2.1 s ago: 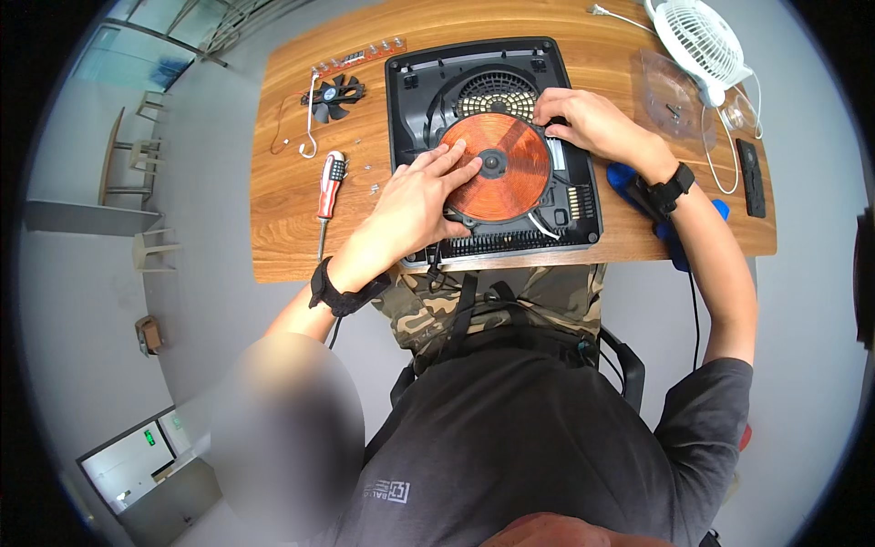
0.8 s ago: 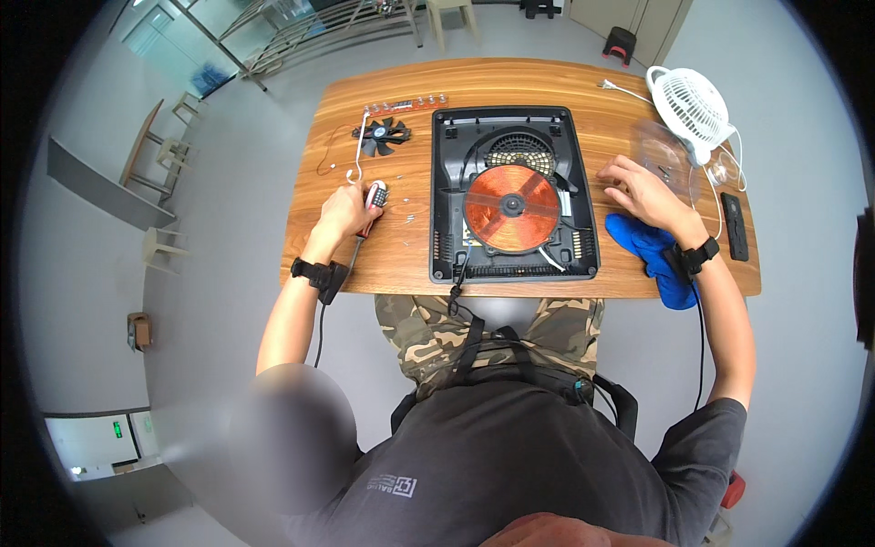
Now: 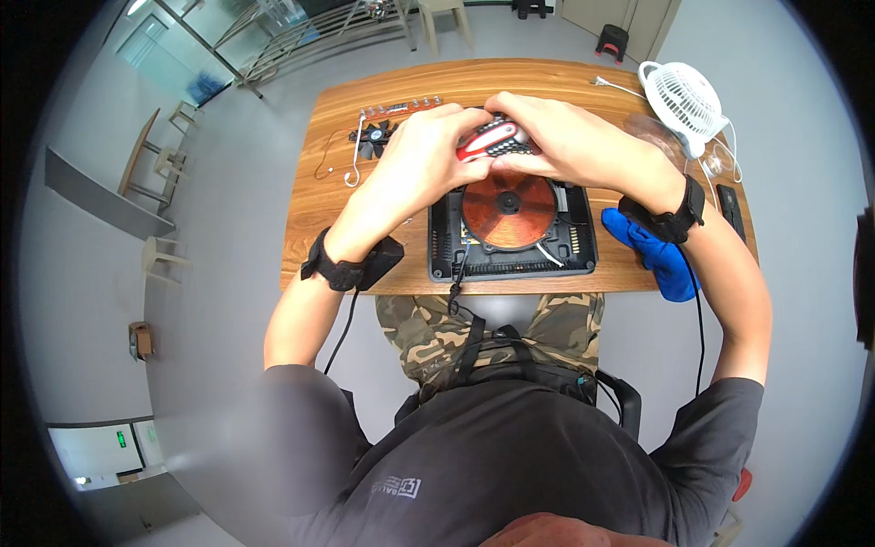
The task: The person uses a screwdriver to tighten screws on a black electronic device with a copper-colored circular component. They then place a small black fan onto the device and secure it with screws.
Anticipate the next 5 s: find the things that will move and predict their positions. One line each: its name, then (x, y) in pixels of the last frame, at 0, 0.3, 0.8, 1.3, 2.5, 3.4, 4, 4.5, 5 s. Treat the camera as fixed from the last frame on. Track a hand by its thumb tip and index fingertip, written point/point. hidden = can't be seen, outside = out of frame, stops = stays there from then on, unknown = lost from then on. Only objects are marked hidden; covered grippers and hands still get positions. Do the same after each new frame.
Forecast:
red and white screwdriver: (473, 148) (474, 138) (513, 129) (535, 138) (521, 150) (503, 180) (525, 186) (485, 164) (481, 155)
small silver screw: (387, 206) (387, 206) (387, 206) hidden hidden (463, 213) (480, 222) (457, 202) hidden
left hand: (484, 160)/(487, 118) (465, 148)/(459, 125) (375, 209)/(372, 204) (382, 204)/(375, 204) (368, 206)/(367, 203) (462, 218)/(455, 209) (479, 228)/(470, 216) (448, 207)/(444, 196) (457, 206)/(452, 194)
right hand: (501, 164)/(490, 116) (504, 147)/(507, 117) (546, 131)/(555, 113) (561, 141)/(566, 119) (549, 155)/(553, 130) (531, 181)/(520, 147) (546, 189)/(539, 155) (498, 159)/(478, 125) (490, 146)/(470, 114)

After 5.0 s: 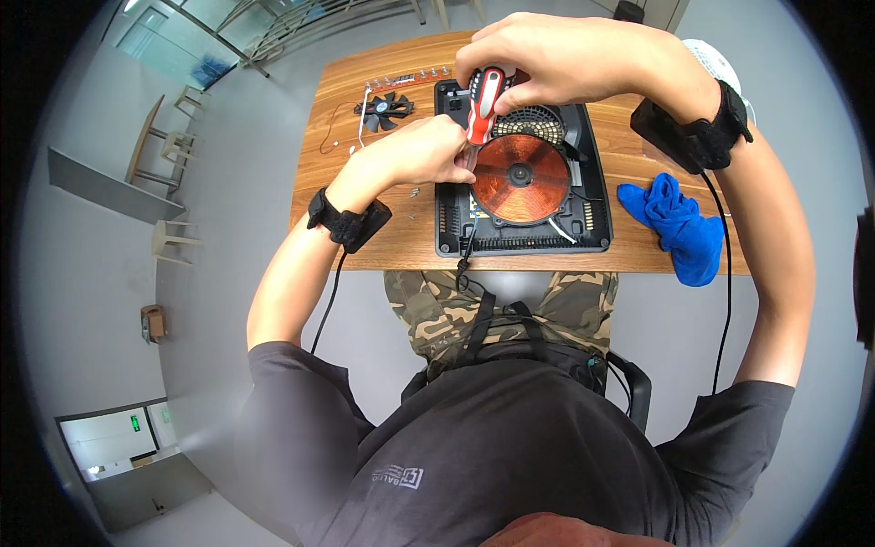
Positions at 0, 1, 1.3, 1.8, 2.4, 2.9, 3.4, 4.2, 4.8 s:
red and white screwdriver: (481, 120) (500, 173) (499, 176) (493, 182) (486, 186) (491, 187) (484, 179) (477, 180) (484, 181)
left hand: (463, 178)/(458, 165) (496, 216)/(494, 206) (495, 218)/(492, 209) (493, 220)/(492, 211) (494, 220)/(494, 212) (476, 207)/(479, 191) (492, 202)/(482, 177) (497, 210)/(499, 182) (493, 208)/(484, 180)
right hand: (495, 113)/(473, 80) (515, 166)/(502, 146) (513, 167)/(484, 144) (508, 177)/(494, 155) (499, 176)/(487, 153) (492, 183)/(506, 153) (476, 175)/(485, 151) (475, 181)/(492, 160) (486, 187)/(508, 163)

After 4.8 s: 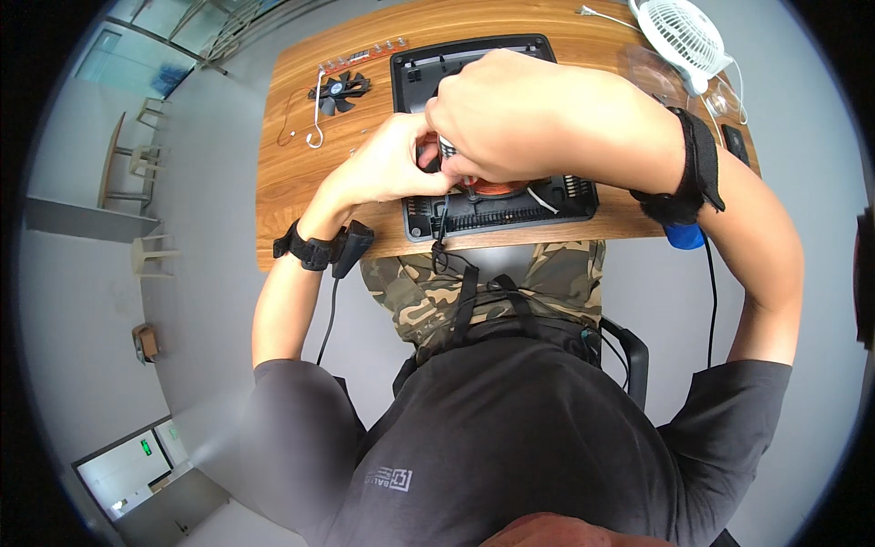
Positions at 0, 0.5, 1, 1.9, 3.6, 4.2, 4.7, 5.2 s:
red and white screwdriver: (450, 156) (448, 152) (450, 157) (441, 153) (458, 156) (453, 191) (483, 121) (507, 103)
left hand: (464, 184)/(451, 154) (459, 182)/(459, 155) (466, 180)/(452, 146) (469, 186)/(461, 151) (372, 201)/(372, 192) (345, 166)/(343, 157) (357, 157)/(346, 154) (353, 158)/(346, 157)
right hand: (452, 163)/(475, 133) (443, 157)/(467, 131) (467, 149)/(478, 137) (440, 157)/(460, 133) (477, 158)/(455, 124) (471, 187)/(460, 155) (502, 129)/(504, 90) (524, 114)/(523, 76)

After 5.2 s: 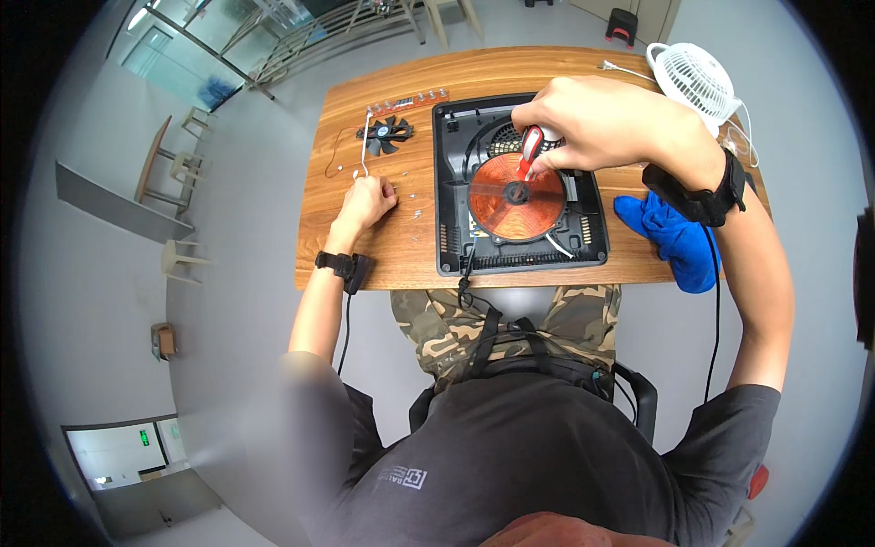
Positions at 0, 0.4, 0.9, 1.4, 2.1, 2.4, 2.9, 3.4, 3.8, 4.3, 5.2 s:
red and white screwdriver: (528, 159) (535, 157) (542, 152) (556, 134) (575, 100) (582, 102) (581, 116) (574, 115) (578, 121) (572, 124) (565, 131)
small silver screw: hidden hidden hidden hidden (539, 145) (550, 145) (552, 151) (553, 156) hidden hidden hidden
left hand: (393, 197)/(387, 195) (381, 197)/(376, 190) (387, 197)/(382, 195) (384, 173)/(383, 167) (533, 153)/(525, 145) (549, 153)/(539, 146) (555, 161)/(544, 154) (548, 162)/(542, 155) (552, 163)/(546, 160) (555, 165)/(552, 160) (543, 168)/(545, 163)
right hand: (541, 169)/(542, 136) (550, 165)/(549, 133) (557, 161)/(560, 130) (568, 137)/(571, 106) (582, 106)/(593, 78) (589, 106)/(599, 78) (587, 114)/(592, 86) (582, 124)/(585, 93) (579, 125)/(589, 95) (566, 122)/(576, 95) (547, 121)/(582, 101)

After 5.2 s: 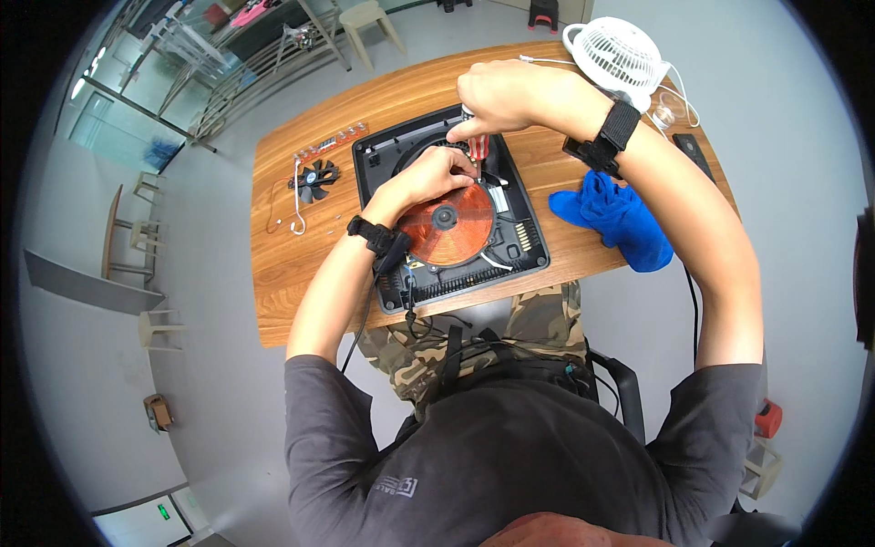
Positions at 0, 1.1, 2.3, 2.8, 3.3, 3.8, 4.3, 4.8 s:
red and white screwdriver: (477, 145) (478, 146) (473, 135) (464, 139) (465, 134) (465, 129) (476, 133) (481, 140)
left hand: (470, 182)/(471, 176) (475, 175)/(475, 155) (484, 150)/(470, 144) (480, 153)/(470, 147) (475, 154)/(463, 144) (483, 152)/(477, 132) (488, 151)/(473, 143) (492, 157)/(490, 141)
right hand: (456, 140)/(491, 108) (453, 126)/(492, 117) (457, 132)/(480, 114) (450, 129)/(468, 109) (451, 131)/(464, 105) (444, 131)/(467, 105) (456, 129)/(483, 104) (461, 125)/(493, 107)

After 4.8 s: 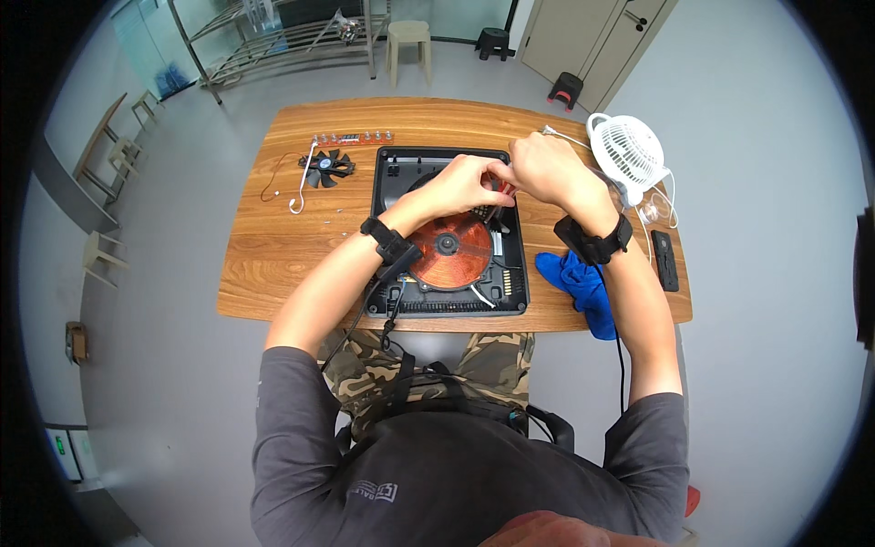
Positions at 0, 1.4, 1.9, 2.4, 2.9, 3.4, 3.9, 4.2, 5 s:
left hand: (508, 204)/(510, 191) (505, 193)/(506, 186) (451, 225)/(465, 201) (448, 218)/(460, 200) (447, 214)/(456, 202) (446, 215)/(455, 203) (446, 206)/(453, 200) (441, 199)/(450, 199) (488, 204)/(492, 192)

